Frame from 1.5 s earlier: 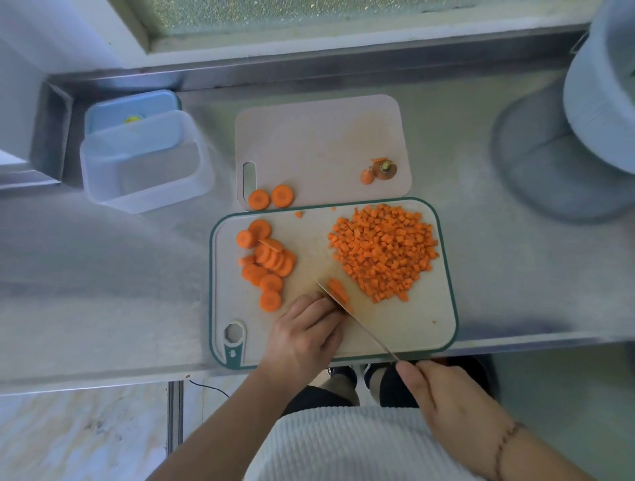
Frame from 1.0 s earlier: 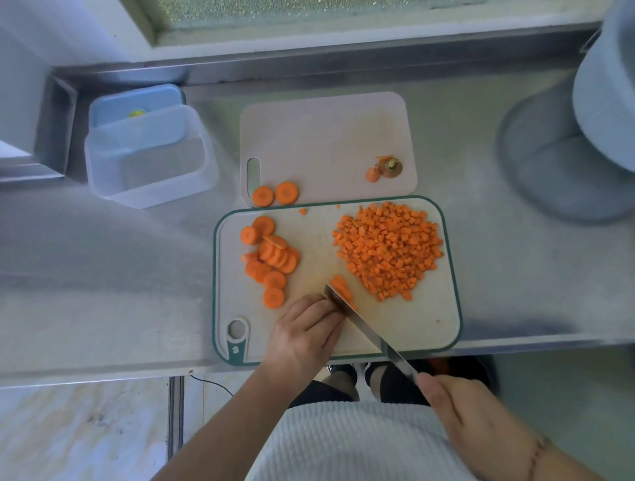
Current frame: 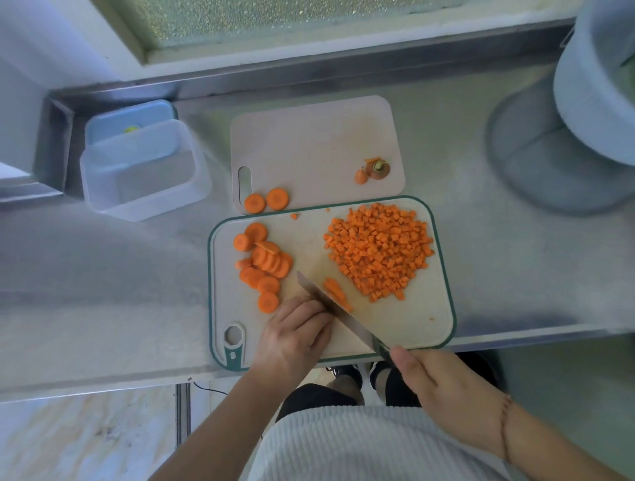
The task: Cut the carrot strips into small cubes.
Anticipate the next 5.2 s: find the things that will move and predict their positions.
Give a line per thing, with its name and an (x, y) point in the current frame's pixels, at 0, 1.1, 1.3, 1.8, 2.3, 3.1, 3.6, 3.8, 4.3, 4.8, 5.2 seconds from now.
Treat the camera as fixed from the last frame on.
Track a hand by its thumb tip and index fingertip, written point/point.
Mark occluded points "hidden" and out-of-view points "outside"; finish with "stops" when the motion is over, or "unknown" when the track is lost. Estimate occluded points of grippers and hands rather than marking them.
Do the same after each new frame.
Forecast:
steel cleaver with black handle: (357, 327) (360, 316) (371, 312) (381, 328) (357, 304) (365, 315) (358, 319) (366, 334) (366, 338) (375, 298) (396, 295)
bunch of carrot strips: (334, 297) (334, 303) (333, 302) (345, 299) (346, 301) (343, 304) (342, 305) (347, 302) (347, 299) hidden hidden
left hand: (327, 315)/(328, 314) (343, 305)/(330, 287) (350, 315)/(326, 285) (349, 307)/(348, 306) (348, 307)/(347, 303) (341, 315)/(339, 313) (336, 315)/(335, 314) (335, 314)/(335, 315) (314, 321)/(316, 321) (316, 315)/(317, 314) (355, 274)/(328, 283)
right hand: (394, 347)/(405, 386) (393, 345)/(387, 374) (407, 345)/(416, 381) (429, 362)/(429, 389) (392, 330)/(403, 363) (409, 341)/(403, 377) (399, 342)/(396, 377) (406, 363)/(413, 401) (409, 364)/(412, 389) (408, 314)/(431, 354) (420, 332)/(432, 320)

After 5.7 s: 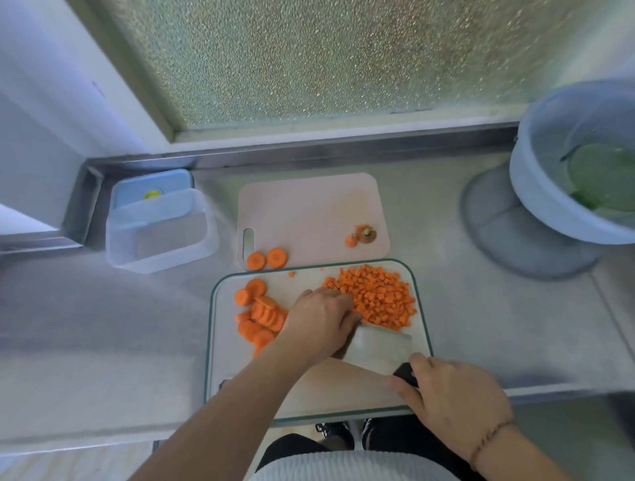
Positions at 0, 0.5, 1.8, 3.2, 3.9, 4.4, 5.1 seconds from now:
steel cleaver with black handle: (379, 350) (378, 333) (360, 343) (350, 380) (350, 381) (347, 377) (342, 373)
round carrot slice: (277, 258) (277, 258) (285, 281) hidden (324, 356) (321, 358) (328, 360)
left hand: (358, 310)/(344, 316) (248, 304)/(263, 290) (278, 280)/(283, 273) (325, 366)/(326, 361) (322, 365)/(323, 361) stops
right hand: (388, 366)/(424, 386) (426, 386)/(416, 361) (388, 369)/(406, 408) (391, 411)/(378, 426) (388, 407)/(383, 434) (385, 398)/(382, 430) (380, 394)/(398, 434)

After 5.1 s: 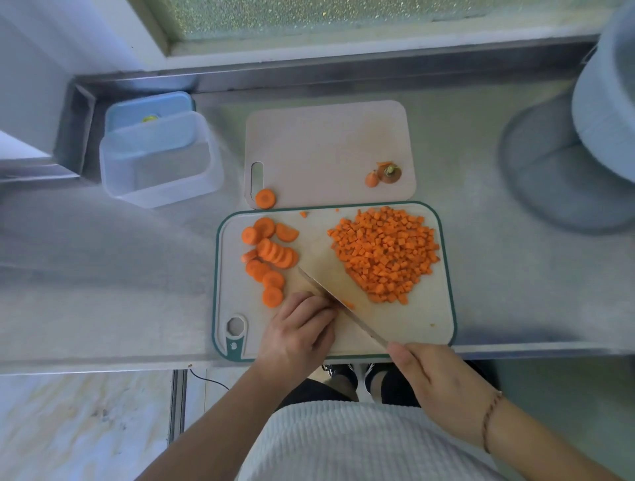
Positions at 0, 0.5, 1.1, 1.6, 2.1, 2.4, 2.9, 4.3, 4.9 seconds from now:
steel cleaver with black handle: (355, 317) (346, 313) (345, 320) (350, 330) (372, 346) (381, 345) (389, 350) (423, 294) (401, 339)
round carrot slice: (340, 304) (337, 302) (338, 305) (338, 304) (331, 308) (338, 313) (326, 300) hidden (338, 319)
left hand: (329, 312)/(331, 309) (330, 311)/(330, 309) (325, 313)/(327, 314) (323, 316)/(324, 315) (265, 302)/(268, 299) (334, 320)/(329, 312) (309, 304)/(315, 293) (360, 317)/(358, 315) (339, 324)/(342, 298)
right hand: (397, 340)/(412, 381) (382, 337)/(398, 377) (381, 345)/(392, 382) (385, 358)/(387, 388) (418, 382)/(432, 382) (401, 366)/(442, 382) (422, 376)/(451, 389) (462, 346)/(460, 366) (445, 366)/(438, 393)

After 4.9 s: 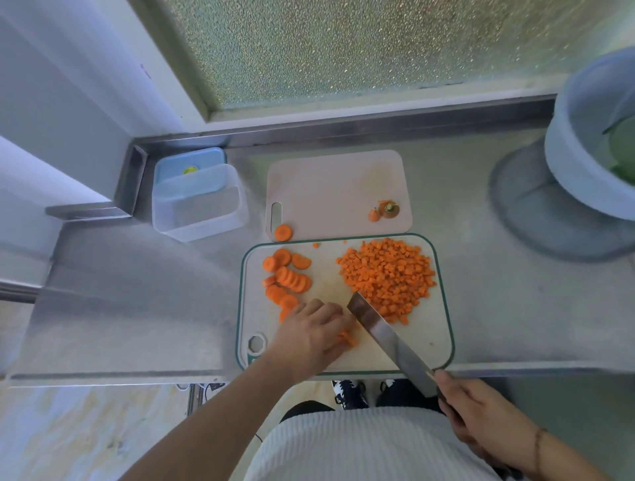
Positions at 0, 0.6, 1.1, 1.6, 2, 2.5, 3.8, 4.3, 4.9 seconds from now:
steel cleaver with black handle: (401, 353) (406, 352) (401, 361) (396, 333) (378, 323) (382, 337) (366, 333) (371, 344) (378, 348)
round carrot slice: (346, 337) (353, 329) (340, 327) (349, 323) (353, 321) (355, 315) stops
left hand: (347, 342)/(349, 319) (348, 332)/(348, 327) (344, 340)/(338, 310) (357, 331)/(344, 319) (363, 327)/(349, 311) (356, 324)/(358, 318) (352, 324)/(352, 324) (348, 326)/(348, 327) (345, 326)/(346, 327)
right hand: (436, 372)/(438, 406) (437, 368)/(440, 405) (431, 374)/(457, 421) (422, 349)/(443, 388) (409, 350)/(423, 385) (420, 367)/(410, 389) (396, 356)/(396, 389) (402, 367)/(409, 406) (414, 374)/(421, 410)

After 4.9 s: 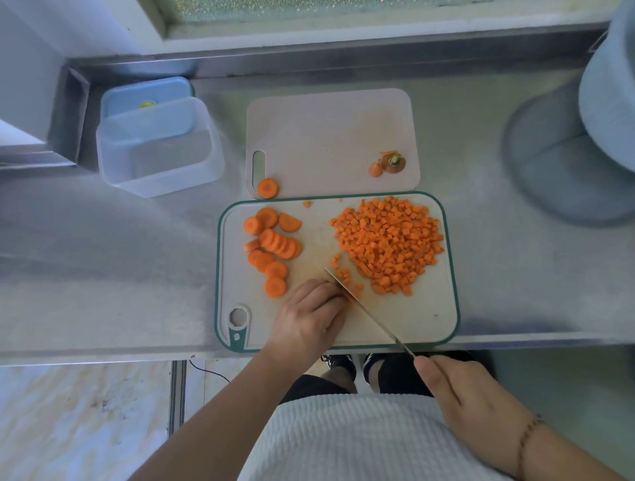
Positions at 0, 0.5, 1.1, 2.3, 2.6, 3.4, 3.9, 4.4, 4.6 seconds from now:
steel cleaver with black handle: (381, 324) (355, 301) (351, 303) (398, 289) (397, 289) (408, 293) (396, 282) (393, 274) (373, 302)
small stack of carrot slices: (274, 242) (274, 242) (274, 242) (274, 242) (274, 242) (282, 245) (287, 247) (283, 237) (279, 245)
left hand: (341, 297)/(342, 298) (338, 299)/(339, 300) (336, 301)/(338, 303) (355, 271)/(325, 279) (370, 246)/(355, 253) (291, 223)/(298, 211) (282, 275)/(295, 250) (284, 230)/(293, 228) (280, 247)/(289, 239)
right hand: (425, 356)/(426, 391) (394, 327)/(408, 364) (389, 330)/(400, 365) (423, 332)/(426, 306) (414, 316)/(445, 326) (478, 357)/(441, 310) (447, 333)/(442, 320) (429, 308)/(446, 347) (398, 318)/(422, 359)

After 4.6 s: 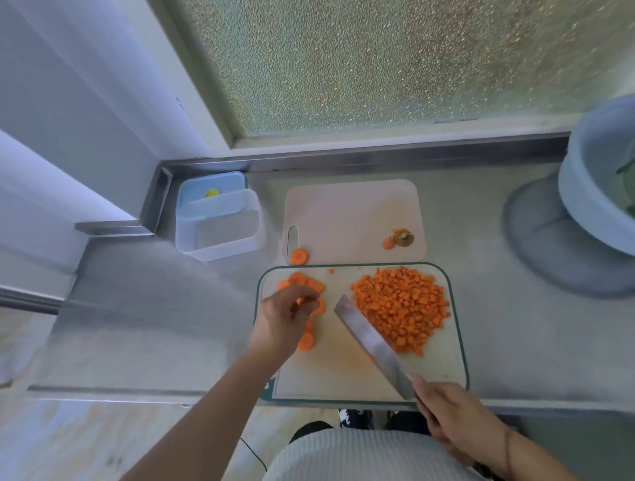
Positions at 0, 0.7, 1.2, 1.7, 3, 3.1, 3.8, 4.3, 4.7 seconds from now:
steel cleaver with black handle: (385, 357) (381, 355) (388, 372) (403, 341) (388, 324) (382, 334) (382, 360) (376, 347) (372, 359)
small stack of carrot slices: (307, 304) (358, 350) (364, 345) hidden (367, 346) (369, 341) (367, 347) (365, 348) (361, 345)
left hand: (308, 306)/(315, 299) (355, 355)/(357, 351) (360, 353)/(364, 350) (386, 322)/(369, 326) (368, 360)/(369, 352) (365, 358)/(367, 351) stops
right hand: (406, 373)/(429, 413) (408, 386)/(428, 420) (423, 405)/(414, 421) (412, 366)/(431, 381) (414, 348)/(431, 387) (406, 359)/(427, 391) (413, 384)/(425, 417) (406, 366)/(420, 404) (401, 388)/(404, 417)

